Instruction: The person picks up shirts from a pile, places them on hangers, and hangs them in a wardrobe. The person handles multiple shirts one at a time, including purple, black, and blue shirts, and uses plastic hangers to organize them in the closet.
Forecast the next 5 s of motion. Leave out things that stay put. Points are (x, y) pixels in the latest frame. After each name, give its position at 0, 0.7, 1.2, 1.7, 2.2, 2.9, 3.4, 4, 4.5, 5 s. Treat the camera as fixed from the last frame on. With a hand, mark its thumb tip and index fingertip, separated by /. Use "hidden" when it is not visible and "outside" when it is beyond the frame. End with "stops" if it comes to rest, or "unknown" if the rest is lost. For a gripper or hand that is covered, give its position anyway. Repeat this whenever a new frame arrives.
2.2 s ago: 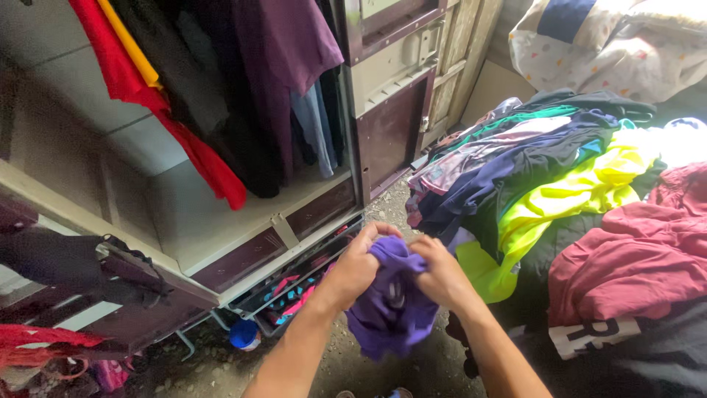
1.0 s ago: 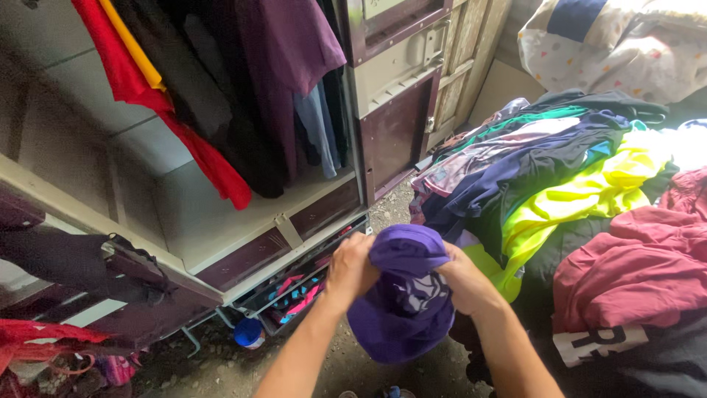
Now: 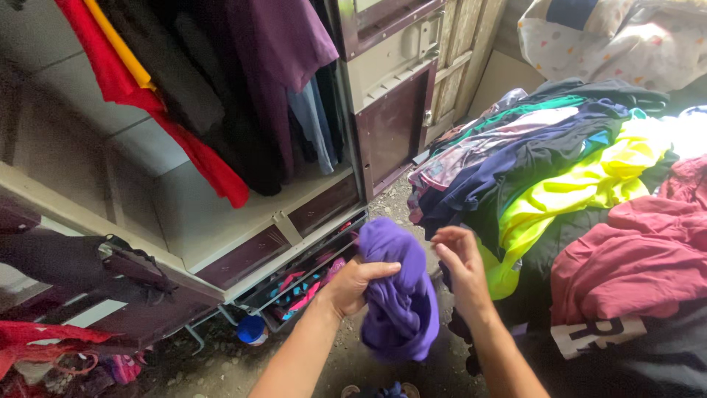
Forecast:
purple printed T-shirt: (398, 290) (389, 285) (432, 293) (410, 292) (431, 278) (419, 288) (367, 259) (415, 282) (391, 248) (411, 242)
left hand: (396, 267)/(407, 252) (351, 268)/(354, 263) (416, 264)/(403, 258) (393, 233)/(391, 243) (419, 278)/(390, 283) (432, 256)/(430, 224) (364, 236)/(348, 190) (409, 295)/(407, 284) (403, 287)/(390, 255) (383, 284)/(377, 265)
right hand: (439, 249)/(442, 234) (468, 237)/(456, 235) (455, 249)/(439, 243) (454, 258)/(446, 256) (462, 257)/(452, 255) (416, 293)/(419, 269) (386, 292)/(374, 276) (414, 238)/(403, 241) (421, 219)/(405, 200) (452, 180)/(448, 152)

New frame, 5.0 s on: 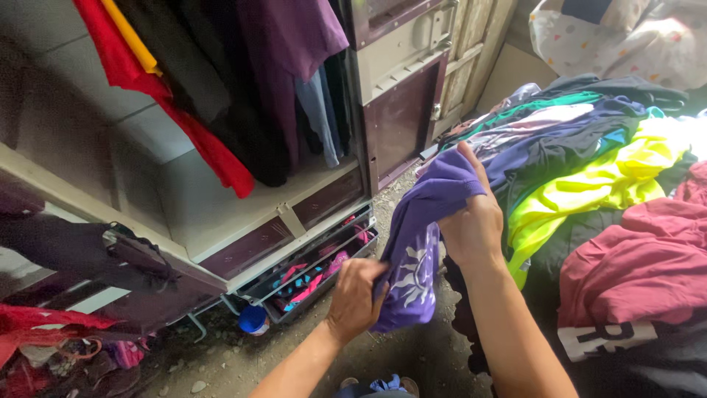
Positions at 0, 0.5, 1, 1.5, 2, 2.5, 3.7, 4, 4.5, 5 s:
purple printed T-shirt: (420, 238) (411, 286) (417, 295) (425, 290) (398, 275) (404, 273) (433, 263) (406, 270) (402, 296) (406, 268)
left hand: (390, 280)/(384, 261) (399, 246)/(399, 226) (390, 275)/(380, 252) (406, 270)/(408, 238) (410, 271)/(401, 230) (390, 257)/(377, 225) (369, 279)/(384, 246) (402, 250)/(396, 247) (329, 245)/(338, 260) (324, 272)/(336, 265)
right hand: (465, 176)/(461, 148) (422, 256)/(432, 216) (456, 237)/(444, 238) (461, 238)/(468, 225) (400, 274)/(388, 267) (410, 289)/(404, 256) (493, 228)/(502, 203) (389, 277)/(410, 234) (462, 265)/(453, 228) (451, 240)/(426, 231)

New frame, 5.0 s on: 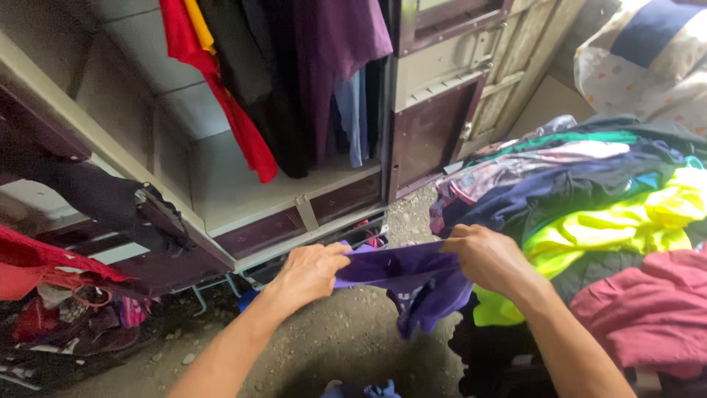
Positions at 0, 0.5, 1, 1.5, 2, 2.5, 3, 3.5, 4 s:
purple printed T-shirt: (414, 279) (360, 251) (279, 210) (170, 126) (159, 105) (274, 176) (351, 220) (425, 267) (385, 241)
pink plastic hanger: hidden hidden hidden outside outside (306, 62) (483, 241) (473, 238) (454, 210)
left hand: (333, 271)/(345, 265) (299, 252)/(297, 255) (180, 194)/(187, 176) (33, 80)/(22, 48) (67, 89)/(60, 54) (222, 139)/(234, 118) (328, 186)/(355, 163) (456, 242)/(441, 214) (438, 198)/(415, 184)
right hand: (463, 258)/(439, 246) (443, 231)/(431, 229) (337, 138)/(320, 136) outside outside (356, 149)/(358, 131) (591, 293)/(588, 265) (540, 292)/(535, 273) (424, 286)/(443, 282)

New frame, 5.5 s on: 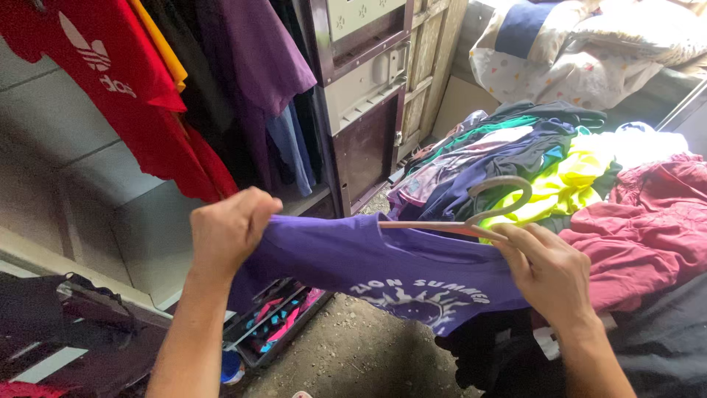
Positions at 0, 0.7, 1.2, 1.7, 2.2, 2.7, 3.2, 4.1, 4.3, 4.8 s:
purple printed T-shirt: (392, 271) (379, 237) (389, 230) (398, 256) (413, 270) (386, 232) (338, 140) (295, 161) (328, 173) (386, 167)
pink plastic hanger: (470, 224) (353, 157) (349, 152) (339, 177) (348, 194) (318, 125) outside (252, 40) (299, 53) (339, 57)
red Adidas T-shirt: (116, 88) (116, 88) (116, 88) (116, 88) (116, 88) (116, 88) (116, 88) (116, 88) (116, 88) (86, 48)
golden yellow shirt: (160, 46) (160, 46) (160, 46) (160, 46) (160, 46) (160, 46) (160, 46) (160, 46) (160, 46) outside
plain red shirt: (210, 166) (210, 166) (210, 166) (210, 166) (210, 166) (210, 166) (210, 166) (210, 166) (210, 166) (207, 132)
left hand: (278, 195)/(272, 205) (301, 178)/(291, 169) (297, 177)/(293, 162) (292, 197)/(289, 180) (287, 209)/(285, 187) (266, 140)/(254, 105) (188, 61)/(133, 37) outside outside outside
right hand: (499, 240)/(501, 223) (519, 189)/(506, 166) (536, 154)/(530, 143) (518, 210)/(514, 181) (556, 196)/(545, 195) (481, 175)/(471, 147) (403, 67)/(404, 46) (348, 104)/(351, 87) (394, 133)/(397, 114) (458, 138)/(452, 125)

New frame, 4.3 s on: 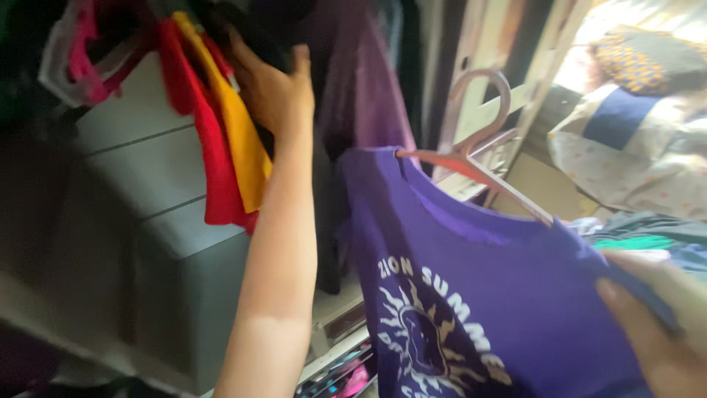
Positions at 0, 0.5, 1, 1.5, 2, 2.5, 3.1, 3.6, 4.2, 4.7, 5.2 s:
purple printed T-shirt: (481, 304) (534, 299) (470, 251) (248, 120) (222, 146) outside stops
pink plastic hanger: (457, 159) (488, 160) (423, 111) outside hidden hidden hidden hidden hidden hidden hidden
red Adidas T-shirt: (210, 144) (231, 135) (167, 169) (65, 168) (131, 138) outside stops
golden yellow shirt: (237, 127) (276, 91) (180, 139) (110, 143) (176, 120) (704, 378) stops
plain red shirt: (224, 66) (352, 243) (229, 169) (181, 123) (233, 210) (265, 262) stops
left hand: (297, 54)/(235, 29) (311, 68)/(296, 52) (190, 135)/(166, 124) (232, 180)/(195, 159) (290, 229)/(274, 213) (396, 294)/(392, 281) outside outside (685, 340)/(675, 300) (687, 362)/(686, 352) (630, 288)/(614, 268)
right hand: (601, 284)/(596, 255) (678, 296)/(650, 267) (557, 202)/(543, 184) outside (210, 58)/(210, 38) (333, 203)/(337, 174) outside outside outside (660, 291)/(679, 278) outside

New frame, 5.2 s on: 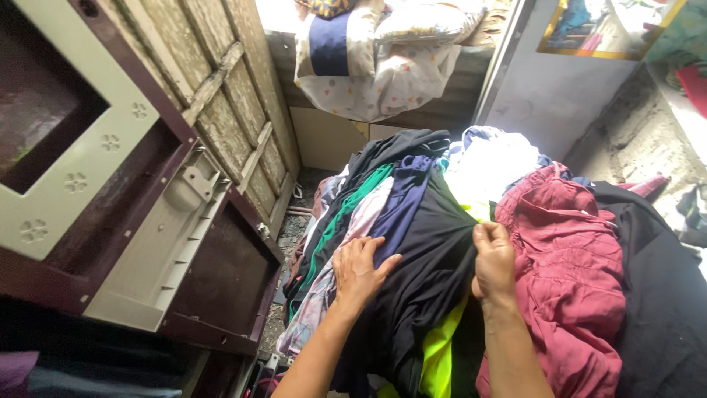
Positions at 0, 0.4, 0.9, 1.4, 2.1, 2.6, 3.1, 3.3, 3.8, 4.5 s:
black shirt with red label: (425, 276) (545, 281) (568, 357) (575, 375) (582, 393) (586, 379) outside outside outside outside
left hand: (397, 258)/(380, 240) (432, 273)/(415, 245) (505, 358)/(491, 333) outside (506, 364)/(492, 349) outside/(537, 338) (502, 375)/(509, 376) (384, 374)/(418, 359) outside outside
right hand: (476, 227)/(474, 227) (646, 246)/(641, 238) (678, 333)/outside (671, 377)/(668, 358) outside (639, 386)/(650, 378) outside outside outside outside

